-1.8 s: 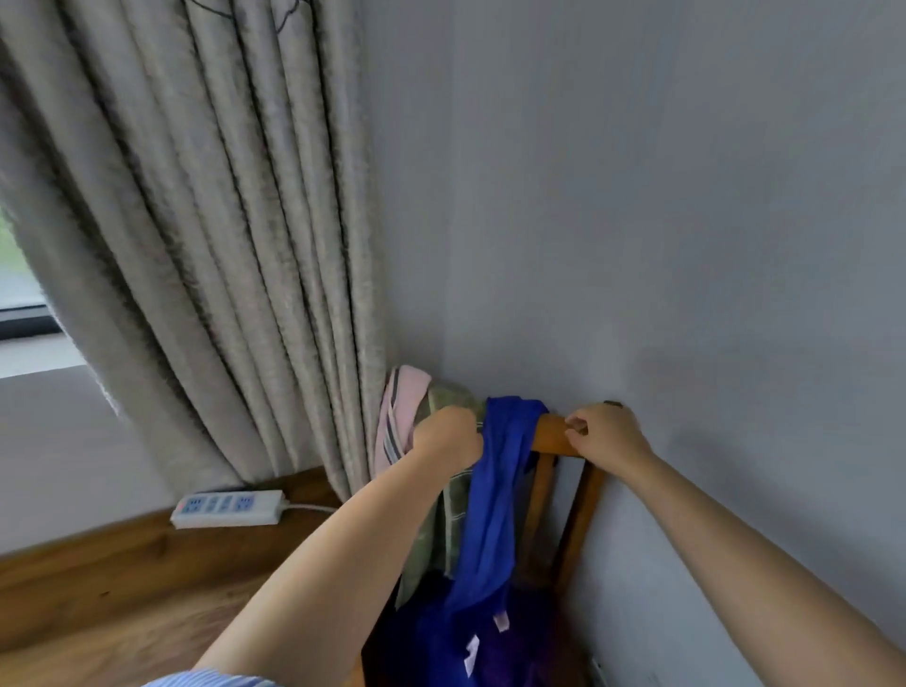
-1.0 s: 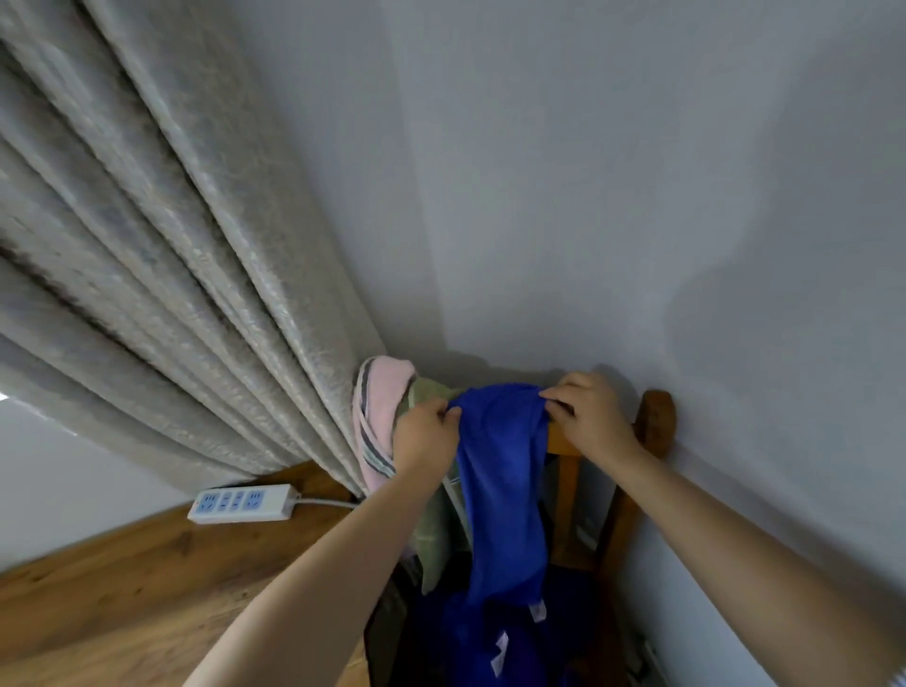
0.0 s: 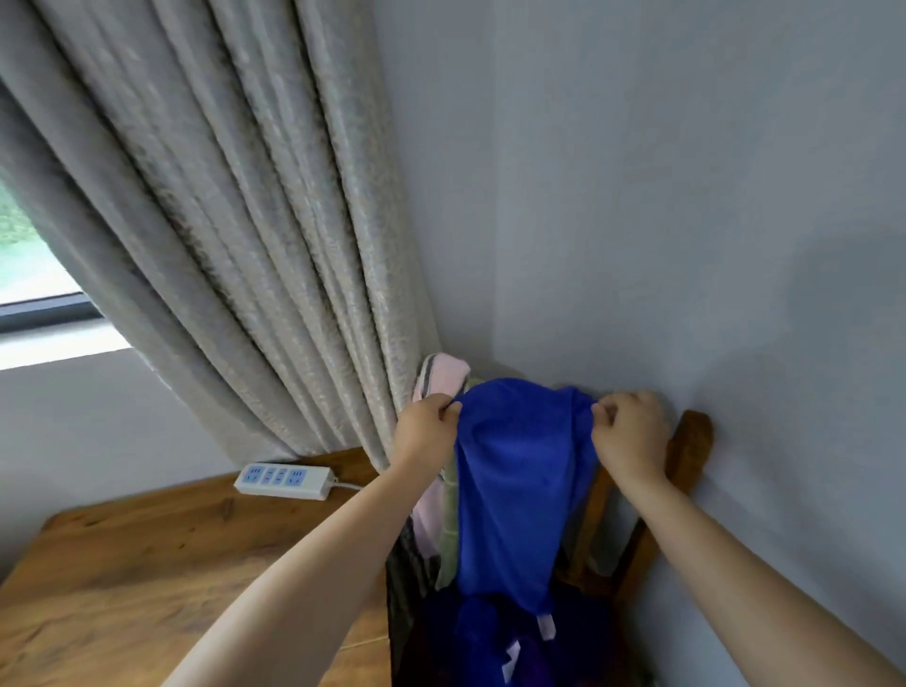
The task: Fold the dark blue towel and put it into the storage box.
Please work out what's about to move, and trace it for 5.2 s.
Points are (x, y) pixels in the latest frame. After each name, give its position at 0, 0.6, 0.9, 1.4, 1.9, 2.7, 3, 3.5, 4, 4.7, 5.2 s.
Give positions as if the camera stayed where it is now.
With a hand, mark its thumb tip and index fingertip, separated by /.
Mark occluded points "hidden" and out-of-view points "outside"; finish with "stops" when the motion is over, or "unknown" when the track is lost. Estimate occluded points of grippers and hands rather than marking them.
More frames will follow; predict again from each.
dark blue towel: (517, 482) outside outside outside outside outside outside outside outside outside outside
left hand: (449, 400)/(459, 420) (46, 538)/(95, 557) outside outside outside outside outside outside outside outside outside
right hand: (602, 404)/(601, 410) (316, 483)/(336, 488) outside/(52, 647) (14, 627)/(41, 625) (144, 651)/(148, 636) (216, 662)/(223, 658) (210, 658)/(206, 661) (43, 518)/outside outside outside outside

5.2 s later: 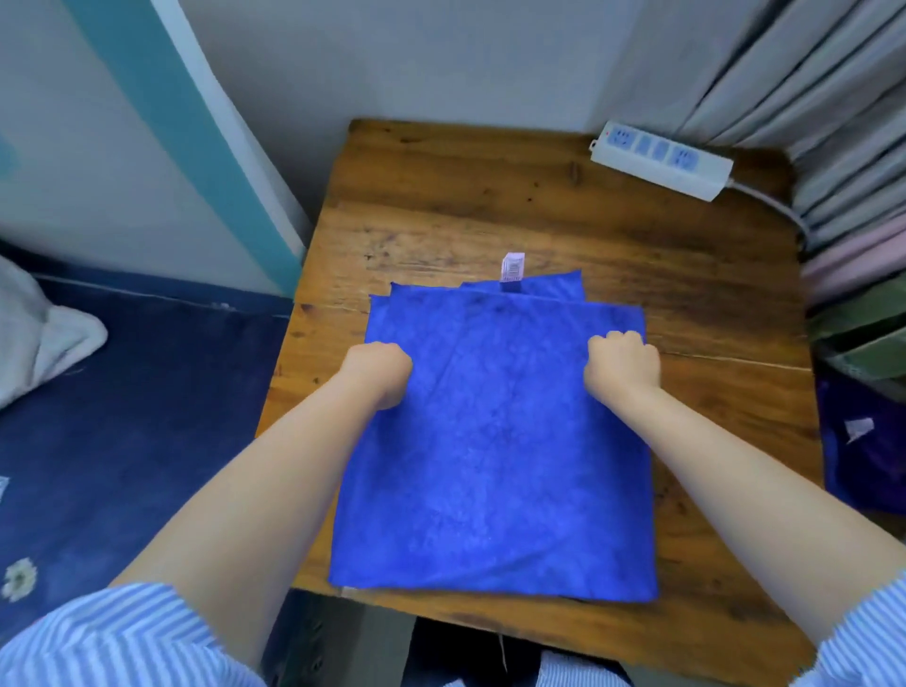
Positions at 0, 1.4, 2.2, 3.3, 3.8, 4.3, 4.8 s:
dark blue towel: (498, 446) (478, 427) (476, 409) (479, 411) (482, 417) (472, 296) (506, 115)
left hand: (389, 370)/(390, 374) (369, 343)/(386, 339) (399, 296)/(390, 297) (392, 297)/(390, 299) (375, 298)/(363, 310) (264, 168)/(274, 165) outside
right hand: (606, 357)/(600, 351) (514, 305)/(514, 304) (548, 288)/(546, 287) (554, 273)/(567, 282) (572, 279)/(567, 274) (704, 111)/(693, 115) outside

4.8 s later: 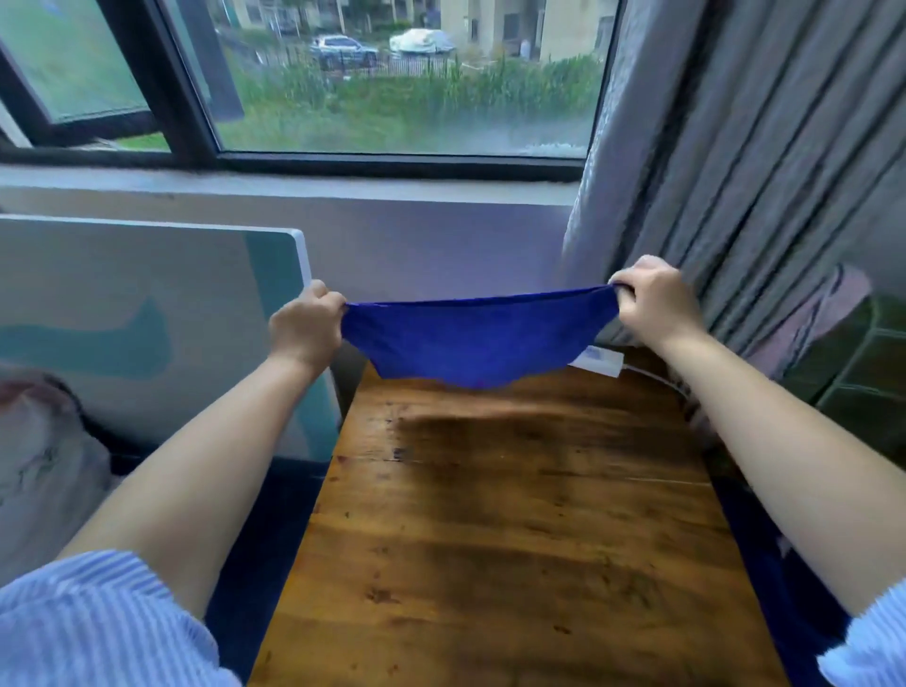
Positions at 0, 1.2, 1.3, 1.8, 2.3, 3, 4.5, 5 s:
dark blue towel: (478, 337) (489, 394) (490, 430) (493, 507) (494, 517) (496, 533) (497, 538) (493, 561)
left hand: (334, 300)/(333, 302) (368, 409)/(369, 408) (380, 462)/(377, 461) (379, 613)/(392, 601) (432, 543)/(428, 541) (440, 432)/(436, 417) (405, 454)/(415, 445) (366, 567)/(386, 565)
right hand: (625, 280)/(612, 280) (611, 412)/(608, 416) (610, 468)/(615, 474) (613, 626)/(606, 618) (555, 542)/(563, 547) (503, 440)/(502, 418) (579, 442)/(575, 440) (632, 583)/(614, 576)

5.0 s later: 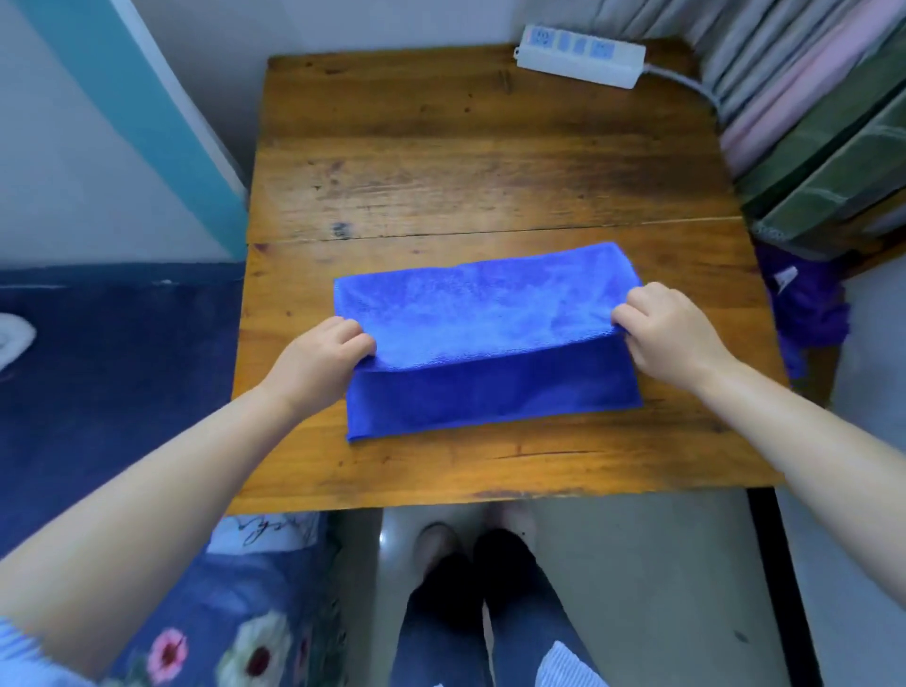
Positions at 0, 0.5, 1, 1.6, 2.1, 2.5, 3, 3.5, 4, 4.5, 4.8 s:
dark blue towel: (488, 340) (485, 356) (490, 362) (488, 363) (481, 365) (496, 361) (529, 374) (506, 359) (486, 357) (449, 369) (450, 376)
left hand: (325, 371)/(350, 364) (321, 445)/(349, 429) (322, 505)/(344, 476) (443, 416)/(411, 375) (436, 343)/(416, 304) (474, 325)/(453, 296) (598, 294)/(607, 274) (592, 275)/(616, 277) (540, 214)/(551, 224) (419, 282)/(427, 287) (372, 321)/(382, 326)
right hand: (657, 338)/(639, 333) (634, 384)/(628, 396) (632, 427)/(619, 427) (510, 425)/(516, 385) (495, 327)/(501, 289) (637, 337)/(659, 313) (603, 404)/(642, 371) (610, 369)/(618, 358) (640, 313)/(646, 309) (512, 435)/(512, 420) (456, 495)/(442, 465)

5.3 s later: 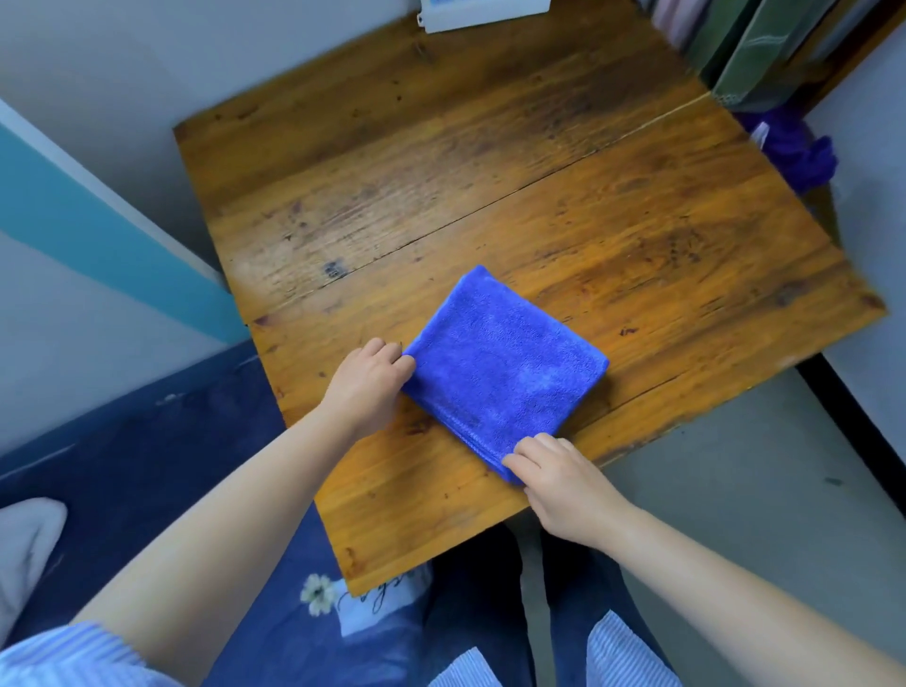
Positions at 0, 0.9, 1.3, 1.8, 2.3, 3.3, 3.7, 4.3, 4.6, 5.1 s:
dark blue towel: (503, 368) (511, 376) (513, 384) (495, 381) outside hidden hidden hidden outside outside
left hand: (386, 381)/(397, 369) (409, 359)/(398, 366) (413, 381)/(401, 381) (398, 408)/(392, 406) outside unknown
right hand: (544, 506)/(523, 492) (495, 304)/(484, 285) (479, 296)/(483, 287) (508, 290)/(498, 276) (451, 567)/(402, 570) unknown

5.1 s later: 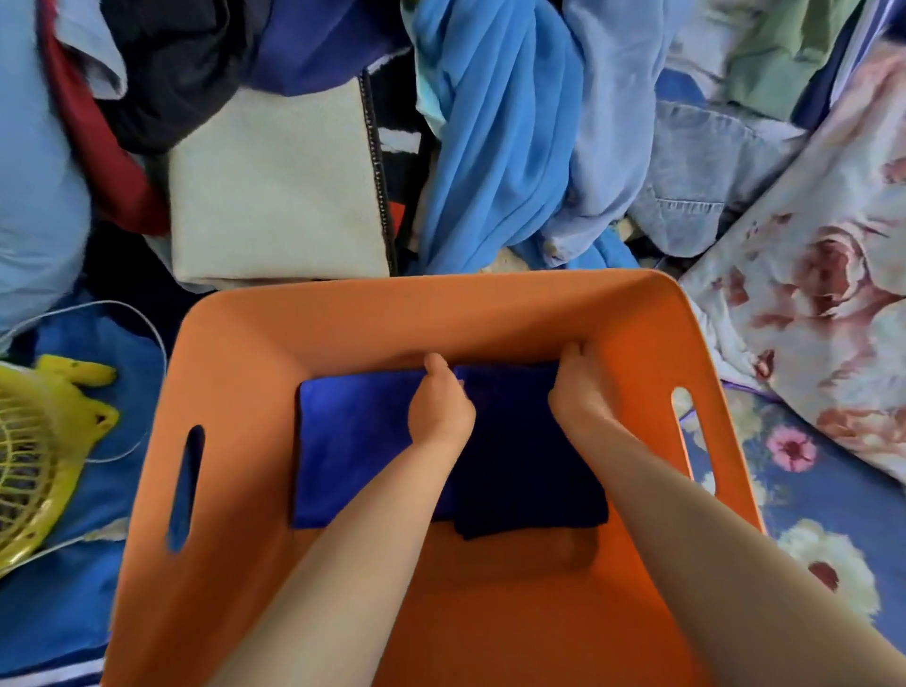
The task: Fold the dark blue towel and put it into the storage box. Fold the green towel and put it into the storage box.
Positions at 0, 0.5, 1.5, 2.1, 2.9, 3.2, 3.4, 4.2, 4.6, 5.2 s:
dark blue towel: (524, 453) (518, 449) (607, 544) hidden hidden hidden hidden hidden hidden hidden
left hand: (451, 376)/(437, 370) (504, 466)/(480, 424) (453, 387)/(457, 336) unknown
right hand: (567, 358)/(569, 347) (535, 414)/(546, 371) (704, 398)/(650, 348) unknown

